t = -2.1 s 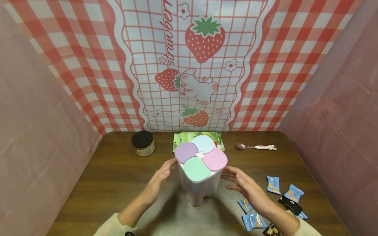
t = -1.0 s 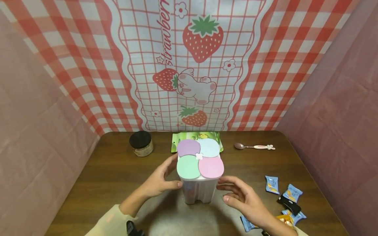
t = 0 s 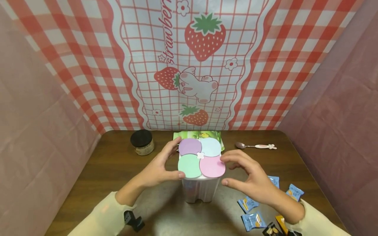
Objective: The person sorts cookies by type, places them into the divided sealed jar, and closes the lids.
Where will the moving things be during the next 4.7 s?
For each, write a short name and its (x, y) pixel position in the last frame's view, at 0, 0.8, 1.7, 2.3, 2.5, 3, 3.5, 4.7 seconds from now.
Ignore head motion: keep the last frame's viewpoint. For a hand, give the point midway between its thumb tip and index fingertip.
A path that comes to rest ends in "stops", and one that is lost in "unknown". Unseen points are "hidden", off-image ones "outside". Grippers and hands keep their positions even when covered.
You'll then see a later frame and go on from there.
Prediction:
pink flip lid: (212, 167) (212, 166) (211, 167) (210, 159) (209, 157) (208, 154) stops
left hand: (183, 154) (185, 155) (185, 156) (185, 154) (189, 154) (200, 161) stops
right hand: (221, 171) (219, 169) (221, 168) (220, 156) (218, 152) (216, 147) (217, 146) (269, 168)

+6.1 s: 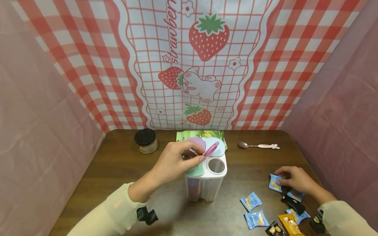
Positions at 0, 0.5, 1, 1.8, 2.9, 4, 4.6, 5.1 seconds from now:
blue cookie packet: (276, 183) (270, 177) (258, 163) (235, 155) (215, 161) (217, 166) (217, 171) hidden
right hand: (274, 179) (270, 172) (259, 158) (240, 149) (221, 157) (222, 166) (221, 170) (223, 169)

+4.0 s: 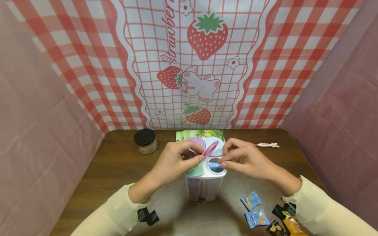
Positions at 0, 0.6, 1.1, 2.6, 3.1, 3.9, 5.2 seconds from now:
blue cookie packet: (296, 191) (296, 191) (296, 191) (296, 191) (297, 191) (297, 190) (242, 152)
right hand: (221, 165) (221, 170) (222, 168) (299, 185) (296, 187) (295, 187) (252, 147)

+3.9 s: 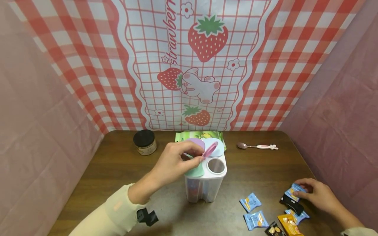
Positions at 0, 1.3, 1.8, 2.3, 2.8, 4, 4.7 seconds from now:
blue cookie packet: (295, 191) (242, 153) (220, 158) (216, 164) (216, 165) hidden hidden
right hand: (293, 188) (251, 148) (227, 153) (221, 158) (220, 159) (226, 165) (273, 176)

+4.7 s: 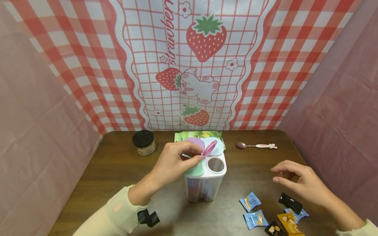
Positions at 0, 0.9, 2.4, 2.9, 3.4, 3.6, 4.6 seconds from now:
black cookie packet: (291, 203) (290, 201) (288, 193) (277, 173) (253, 155) (243, 152) (217, 160)
right hand: (272, 176) (287, 192) (284, 186) (274, 167) (256, 152) (248, 149) (223, 156)

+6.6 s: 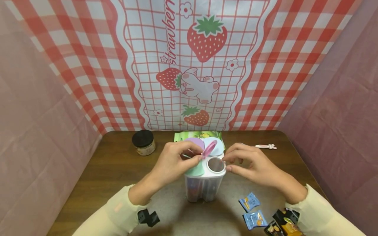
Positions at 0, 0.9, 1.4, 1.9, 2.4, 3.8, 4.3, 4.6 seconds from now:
blue cookie packet: (296, 214) (296, 214) (296, 214) (294, 213) (295, 213) (290, 198) (274, 175) (259, 162)
right hand: (225, 165) (281, 181) (295, 200) (297, 207) (297, 212) (294, 194) (280, 173) (267, 161)

